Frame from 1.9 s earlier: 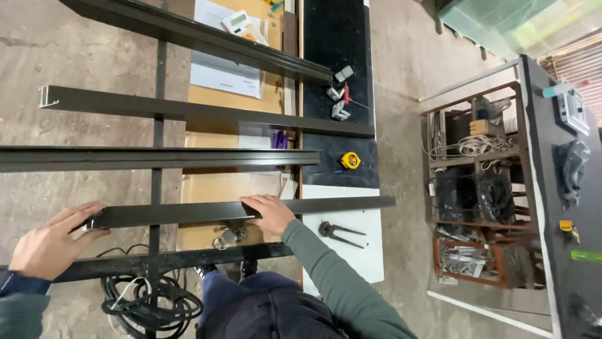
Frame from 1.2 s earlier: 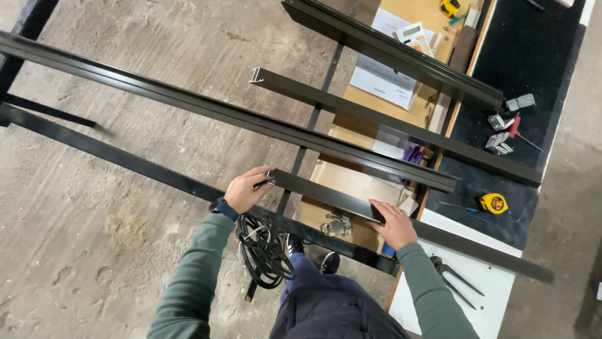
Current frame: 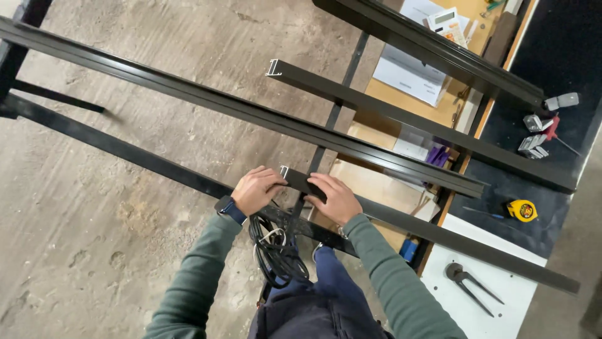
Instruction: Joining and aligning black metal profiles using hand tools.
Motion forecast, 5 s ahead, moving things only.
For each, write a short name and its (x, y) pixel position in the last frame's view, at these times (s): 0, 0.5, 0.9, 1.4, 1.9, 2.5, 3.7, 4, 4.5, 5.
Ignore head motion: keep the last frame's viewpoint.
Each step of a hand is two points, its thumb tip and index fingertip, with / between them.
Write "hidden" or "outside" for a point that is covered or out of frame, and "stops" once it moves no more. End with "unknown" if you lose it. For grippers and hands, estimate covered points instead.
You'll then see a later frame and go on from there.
dark mitred metal profile: (419, 227) (410, 222) (409, 223) (412, 224) (412, 225) (422, 228) (408, 222) (386, 225) (381, 229) (405, 221)
black rubber gasket strip: (274, 186) (275, 185) (275, 185) (278, 183) (275, 184) (271, 181) (74, 231) outside (145, 120) (169, 122)
left hand: (280, 188)/(283, 183) (281, 187)/(284, 181) (281, 186)/(284, 181) (285, 186)/(287, 181) (278, 189)/(289, 182) (273, 188)/(275, 174) (55, 228)/(52, 227) outside (141, 135)/(148, 118) (255, 165)/(259, 158)
right hand: (307, 199)/(310, 180) (308, 198)/(311, 180) (307, 198)/(311, 179) (307, 198)/(311, 179) (307, 199)/(311, 179) (311, 197)/(307, 185) (341, 204)/(335, 190) (335, 211)/(331, 197) (303, 197)/(301, 186) (316, 194)/(323, 172)

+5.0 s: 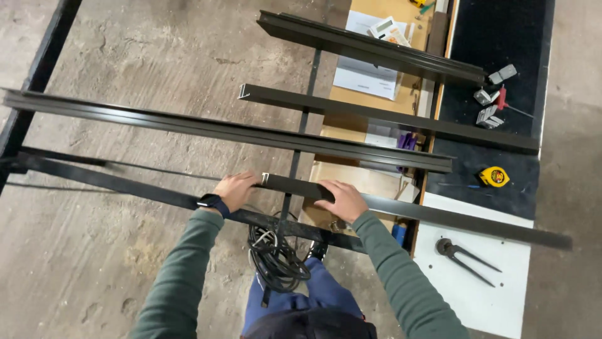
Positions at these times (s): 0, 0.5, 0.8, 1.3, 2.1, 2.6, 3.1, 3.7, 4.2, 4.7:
dark mitred metal profile: (404, 209) (410, 215) (404, 212) (407, 217) (390, 214) (380, 209) (391, 216) (397, 217) (400, 221) (405, 222)
black rubber gasket strip: (169, 171) (169, 177) (162, 195) (162, 195) (162, 195) (162, 195) (162, 195) (162, 195) (162, 195) (138, 197)
left hand: (255, 192)/(257, 185) (274, 199)/(274, 191) (296, 202)/(298, 198) (297, 210)/(300, 201) (331, 227)/(333, 217) (297, 216)/(294, 210) (345, 219)/(348, 212) (311, 223)/(310, 217) (297, 222)/(298, 219) (250, 220)/(254, 216)
right hand: (316, 205)/(318, 183) (321, 208)/(324, 186) (324, 207)/(324, 186) (377, 224)/(385, 200) (372, 225)/(379, 204) (366, 222)/(374, 204) (370, 223)/(377, 204) (382, 225)/(385, 203) (380, 229)/(379, 206) (382, 231)/(382, 208)

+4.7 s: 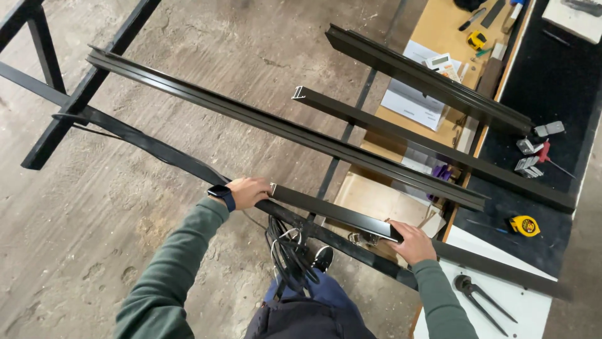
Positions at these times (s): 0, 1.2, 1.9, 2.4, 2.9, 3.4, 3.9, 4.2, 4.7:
dark mitred metal profile: (409, 238) (407, 234) (404, 231) (372, 223) (358, 214) (356, 211) (358, 214) (357, 214) (361, 219)
black rubber gasket strip: (169, 151) (161, 154) (162, 157) (232, 188) (224, 181) (228, 179) (221, 183) (224, 184) (214, 183)
left hand: (265, 197)/(269, 194) (272, 197)/(276, 192) (265, 196)/(270, 192) (237, 188)/(241, 183) (232, 183)/(241, 176) (237, 181)/(244, 175) (224, 182)/(231, 178) (231, 184)/(237, 180) (231, 181)/(236, 179)
right hand: (385, 242)/(390, 220) (388, 239)/(393, 221) (386, 239)/(393, 218) (377, 236)/(382, 215) (368, 227)/(376, 209) (369, 224)/(376, 206) (368, 227)/(374, 208) stops

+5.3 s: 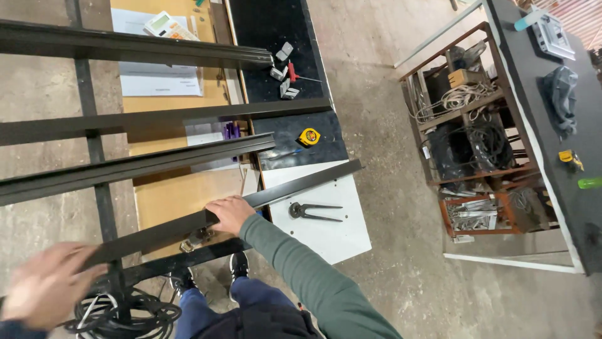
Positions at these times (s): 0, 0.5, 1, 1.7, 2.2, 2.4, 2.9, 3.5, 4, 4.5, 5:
dark mitred metal profile: (207, 218) (212, 224) (229, 213) (285, 193) (299, 201) (298, 202) (294, 200) (291, 199) (290, 198) (283, 202) (281, 202)
black steel pincers: (311, 211) (313, 221) (390, 234) (399, 155) (384, 164) (382, 165) (382, 158) (392, 164) (394, 162) (395, 162) (390, 166)
left hand: (98, 273)/(96, 251) (249, 220)/(247, 209) (263, 200)/(251, 195) (369, 191)/(355, 177) (370, 190)/(360, 181) (371, 190)/(360, 182) (372, 188)/(359, 182) (367, 192)/(358, 181) (375, 190)/(354, 183) (365, 187)/(349, 188) (364, 188)/(352, 186)
right hand: (211, 231)/(207, 208) (315, 236)/(320, 212) (392, 246)/(385, 238) (401, 166)/(394, 166) (385, 180)/(378, 176) (384, 187)/(376, 177) (381, 172)/(376, 168) (396, 166)/(382, 164) (395, 166)/(382, 165) (395, 166)/(381, 166) (391, 164)/(379, 168)

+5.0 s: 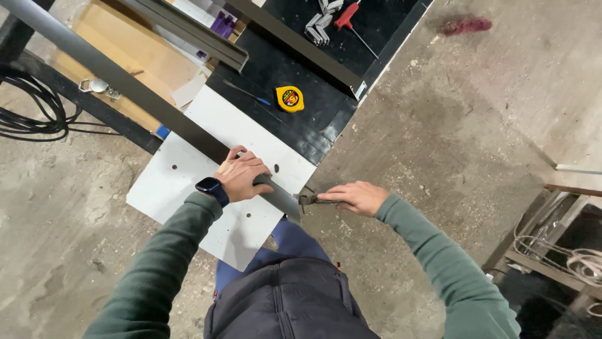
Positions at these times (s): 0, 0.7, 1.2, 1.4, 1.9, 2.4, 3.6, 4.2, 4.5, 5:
dark mitred metal profile: (127, 85) (127, 83) (124, 82) (128, 85) (111, 62) (118, 69) (141, 72) (99, 88) (99, 98) (86, 97)
black steel pincers: (320, 200) (321, 198) (320, 195) (319, 197) (365, 201) (315, 193) (299, 177) (91, 26) (44, 2) (52, 19)
left hand: (271, 192)/(265, 179) (272, 191)/(266, 177) (272, 192)/(266, 179) (271, 190)/(265, 178) (268, 187)/(264, 172) (265, 194)/(266, 168) (106, 64)/(103, 12) (80, 87)/(80, 57) (91, 102)/(94, 78) (87, 91)/(90, 85)
right hand: (339, 208)/(318, 196) (340, 201)/(315, 193) (328, 204)/(329, 195) (328, 204)/(333, 194) (364, 213)/(364, 213) (295, 208)/(300, 200) (285, 177)/(292, 164) (95, 38)/(90, 27) outside (51, 5)/(51, 26)

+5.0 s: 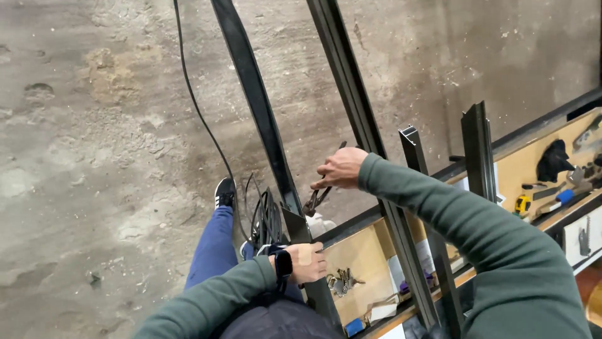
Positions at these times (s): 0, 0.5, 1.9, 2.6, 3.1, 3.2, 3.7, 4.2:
dark mitred metal profile: (318, 292) (319, 293) (324, 303) (326, 310) (458, 280) (476, 283) (463, 270) (460, 275)
black steel pincers: (322, 191) (318, 195) (343, 172) outside outside outside outside outside
left hand: (314, 274)/(318, 270) (311, 278)/(316, 272) (309, 281)/(321, 275) (314, 304)/(332, 293) (434, 262)/(454, 253) (455, 264)/(478, 258) (443, 248)/(465, 243) (449, 253)/(465, 241)
right hand: (331, 182)/(312, 188) (325, 182)/(306, 191) (356, 183)/(361, 173) outside outside outside outside outside

